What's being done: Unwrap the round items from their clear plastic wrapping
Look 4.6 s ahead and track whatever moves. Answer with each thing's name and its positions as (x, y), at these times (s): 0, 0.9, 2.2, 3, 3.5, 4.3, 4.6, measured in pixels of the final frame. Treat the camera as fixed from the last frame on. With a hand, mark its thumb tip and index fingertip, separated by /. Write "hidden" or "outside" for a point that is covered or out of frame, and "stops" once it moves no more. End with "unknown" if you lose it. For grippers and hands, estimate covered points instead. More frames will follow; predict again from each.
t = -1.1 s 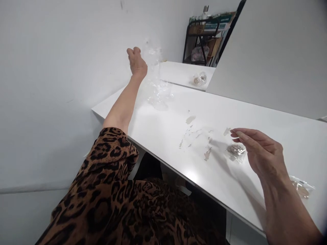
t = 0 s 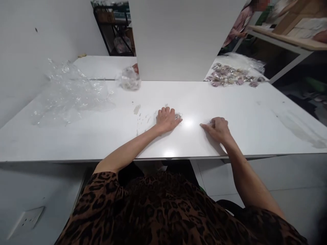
clear plastic wrap: (129, 79) (129, 79) (129, 79) (129, 79) (152, 109) (164, 111) (176, 104)
left hand: (182, 118)/(175, 114) (184, 114)/(181, 114) (171, 109)/(173, 107) (126, 85)/(116, 77) (145, 114)/(143, 111) (148, 106)/(138, 106) (163, 111)/(156, 97)
right hand: (202, 124)/(212, 122) (186, 105)/(189, 109) (177, 109)/(179, 106) (154, 108)/(156, 108) (156, 109)/(158, 103) (173, 95)/(175, 98) (178, 91)/(178, 93)

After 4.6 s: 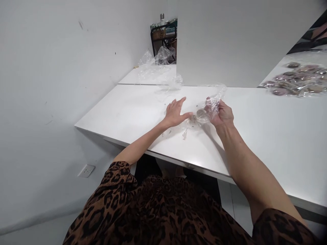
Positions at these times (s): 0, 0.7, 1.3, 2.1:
clear plastic wrap: (207, 109) (188, 119) (191, 123) (199, 127)
left hand: (192, 115)/(188, 101) (188, 109)/(182, 110) (188, 111)/(186, 104) (197, 111)/(196, 110)
right hand: (214, 96)/(214, 99) (195, 106)/(200, 107) (196, 106)/(202, 108) (204, 95)/(207, 103)

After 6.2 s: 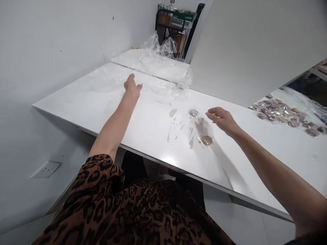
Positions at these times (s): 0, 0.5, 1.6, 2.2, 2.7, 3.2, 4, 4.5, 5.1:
clear plastic wrap: (151, 92) (126, 81) stops
clear plastic wrap: (181, 78) (181, 78) (181, 78) (181, 78) (179, 85) (185, 126) (201, 116) (207, 128) (203, 132)
dark round item in sleeve: hidden hidden hidden hidden hidden hidden (201, 112) (195, 117) (202, 115)
right hand: (204, 112)/(207, 112) (192, 114)/(204, 113) unknown

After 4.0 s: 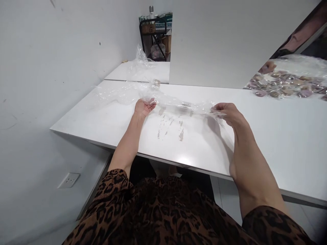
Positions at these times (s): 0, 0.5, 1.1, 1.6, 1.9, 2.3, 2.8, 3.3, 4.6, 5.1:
clear plastic wrap: (181, 109) (193, 119) (184, 124) (193, 128) (179, 128) (182, 125) (189, 125) (174, 102) (130, 82) (120, 130)
dark round item in sleeve: (186, 105) (184, 111) (189, 108) (193, 117) (192, 116) (190, 116) (187, 126) (194, 130) (182, 131) (182, 131)
left hand: (150, 99)/(150, 98) (170, 104)/(169, 97) (172, 125)/(177, 126) (166, 122)/(165, 124) (151, 127)/(143, 121) (178, 120)/(177, 124) (175, 79)/(170, 85) (161, 47)/(159, 60) outside (65, 124)/(71, 132)
right hand: (207, 112)/(213, 111) (215, 108)/(214, 102) (191, 112)/(190, 113) (202, 106)/(202, 108) (187, 119)/(188, 112) (189, 116)/(191, 110) (198, 105)/(199, 108) (202, 101)/(202, 104) (187, 119)/(186, 118) (192, 127)/(191, 120)

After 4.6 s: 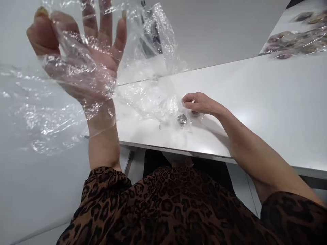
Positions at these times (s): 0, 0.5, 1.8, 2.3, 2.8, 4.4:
clear plastic wrap: (112, 85) (118, 128) (119, 127) (122, 125) (121, 125) (106, 92)
dark round item in sleeve: (182, 120) (182, 120) (176, 119) (284, 76) (324, 53) (324, 53)
left hand: (29, 33)/(70, 25) (79, 126)/(84, 132) (113, 133)/(114, 133) (115, 132)/(115, 132) (114, 132)/(117, 129) (119, 81)/(118, 84)
right hand: (183, 106)/(182, 105) (192, 114)/(192, 107) (179, 125)/(181, 115) (285, 66)/(299, 62) (201, 101)/(205, 94) (170, 111)/(172, 111)

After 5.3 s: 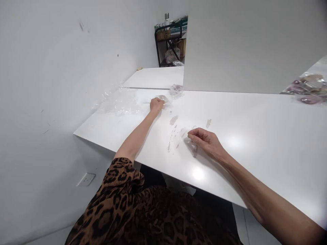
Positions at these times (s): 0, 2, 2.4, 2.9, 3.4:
clear plastic wrap: (163, 101) (206, 125) (207, 120) (217, 141) (208, 166)
left hand: (164, 102)/(161, 103) (197, 116)/(194, 112) (187, 114)/(184, 114) (201, 117)/(197, 117) (206, 141)/(206, 126)
right hand: (188, 135)/(189, 138) (247, 106)/(221, 105) (264, 102)/(235, 101) (254, 104)/(254, 106) (209, 132)/(213, 123)

